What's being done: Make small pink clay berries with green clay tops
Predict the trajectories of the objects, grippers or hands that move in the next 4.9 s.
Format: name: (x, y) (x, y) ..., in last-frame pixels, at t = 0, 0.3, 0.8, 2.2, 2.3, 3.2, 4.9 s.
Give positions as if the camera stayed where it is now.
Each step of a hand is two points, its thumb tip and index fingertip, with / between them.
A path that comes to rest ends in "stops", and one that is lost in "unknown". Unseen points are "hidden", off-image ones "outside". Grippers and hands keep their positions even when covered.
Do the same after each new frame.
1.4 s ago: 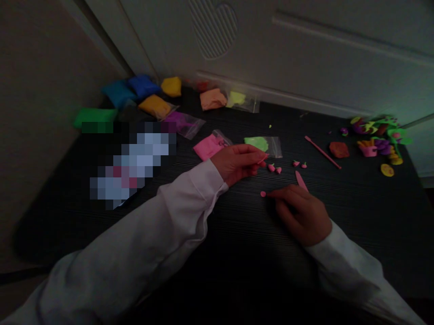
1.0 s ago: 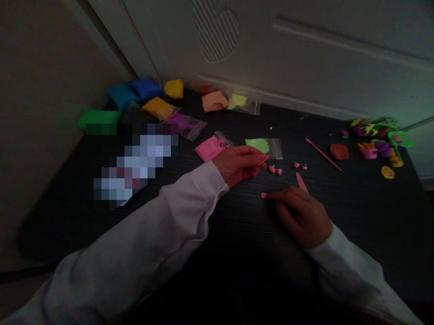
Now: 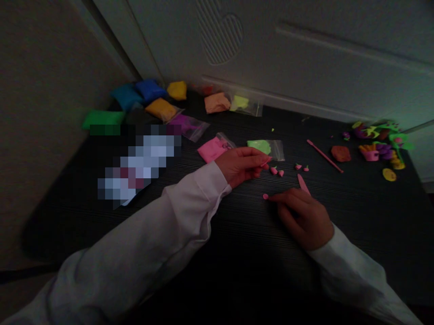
right hand: (280, 207)/(268, 199) (278, 209)/(266, 194) (279, 209)/(267, 192) (276, 207)/(264, 192) (275, 207)/(264, 192) (278, 194)/(281, 194) (261, 198)/(276, 197)

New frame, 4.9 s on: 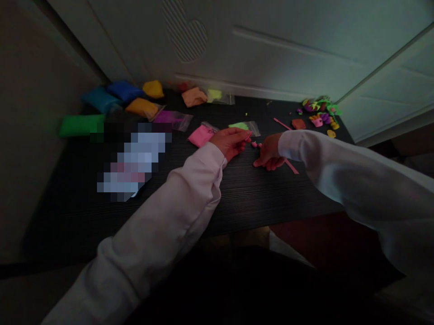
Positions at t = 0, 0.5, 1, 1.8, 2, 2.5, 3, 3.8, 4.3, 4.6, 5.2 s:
right hand: (249, 168)/(260, 165) (250, 167)/(261, 164) (250, 166)/(263, 166) (258, 167)/(263, 167) (261, 168)/(263, 166) (263, 168)/(262, 162) (260, 166)/(254, 158) (258, 164)/(255, 162) (260, 164)/(255, 159) (257, 165)/(252, 163) (256, 165)/(253, 164)

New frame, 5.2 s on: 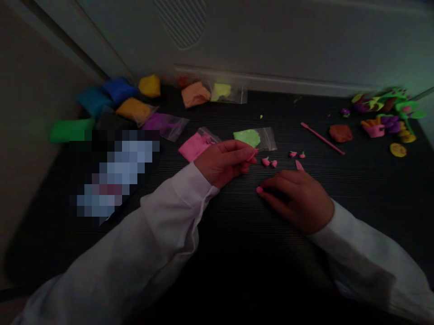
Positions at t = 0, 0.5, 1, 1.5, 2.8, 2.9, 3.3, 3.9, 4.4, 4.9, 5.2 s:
pink clay lump: (254, 153) (254, 153) (266, 172) (266, 175) (260, 161) stops
tiny pink clay bit: hidden hidden hidden hidden (305, 154) (308, 159) (305, 155) (306, 164) (321, 164) (315, 161) (320, 162)
left hand: (255, 154)/(253, 154) (254, 152)/(253, 152) (265, 176)/(264, 167) (266, 177)/(267, 175) (260, 162)/(260, 161) stops
right hand: (265, 195)/(262, 190) (259, 202)/(255, 194) (272, 182)/(269, 163) (273, 183)/(268, 173) (313, 161)/(310, 149) (304, 166)/(309, 159) (309, 162)/(302, 154) (303, 168)/(297, 171) (326, 162)/(310, 172) (314, 168)/(308, 156) (323, 163)/(308, 165)

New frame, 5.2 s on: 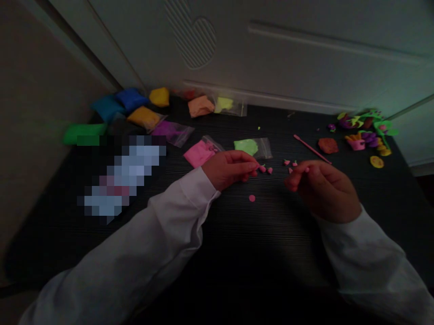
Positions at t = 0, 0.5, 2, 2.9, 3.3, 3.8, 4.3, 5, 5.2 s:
pink clay lump: (258, 166) (259, 166) (260, 171) (260, 175) (256, 169) stops
tiny pink clay bit: (307, 170) (299, 174) (263, 174) (262, 178) (286, 180) (265, 179) (272, 174) (276, 174) (275, 178)
left hand: (257, 167)/(258, 166) (258, 167)/(258, 166) (260, 175)/(264, 171) (258, 177)/(259, 178) (257, 169)/(256, 171) (260, 173)/(260, 174) stops
right hand: (310, 171)/(298, 171) (300, 179)/(296, 169) (266, 181)/(259, 171) (263, 186)/(257, 178) (284, 181)/(279, 176) (265, 187)/(266, 180) (272, 183)/(268, 165) (278, 178)/(271, 168) (275, 184)/(274, 174)

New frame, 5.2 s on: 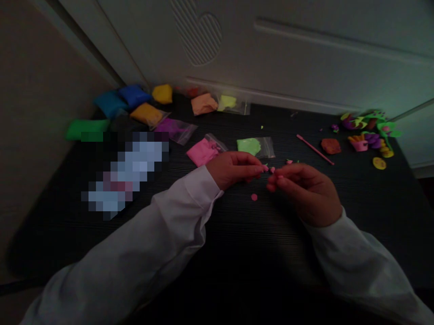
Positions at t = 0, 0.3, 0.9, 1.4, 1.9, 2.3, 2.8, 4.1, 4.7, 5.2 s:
tiny pink clay bit: (279, 177) (280, 174) (291, 171) (294, 172) (271, 188) (264, 195) (264, 195) (264, 195) hidden hidden
right hand: (278, 183)/(278, 173) (280, 181)/(278, 172) (293, 172)/(285, 169) (294, 177)/(293, 166) (278, 194)/(271, 188) (274, 204)/(264, 188) (275, 206)/(266, 191) (261, 216)/(253, 199) (267, 210)/(257, 203) (268, 213)/(256, 202)

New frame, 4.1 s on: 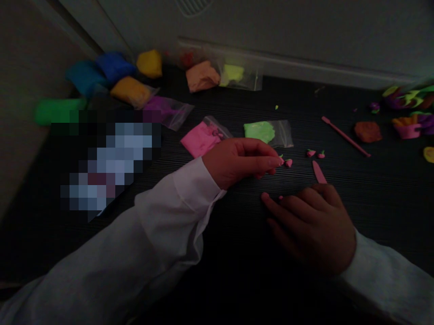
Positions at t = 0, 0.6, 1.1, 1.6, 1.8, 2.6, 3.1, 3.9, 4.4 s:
small pink clay disc: (264, 197) (267, 201) (266, 202) (266, 203) (267, 204) (269, 201) (271, 200) (271, 206) (272, 206)
right hand: (273, 220)/(262, 198) (280, 213)/(268, 204) (281, 216)/(267, 203) (276, 220)/(267, 201) (275, 220)/(267, 201) (276, 227)/(272, 201) (284, 215)/(274, 199) (281, 223)/(272, 207) (285, 221)/(279, 213)

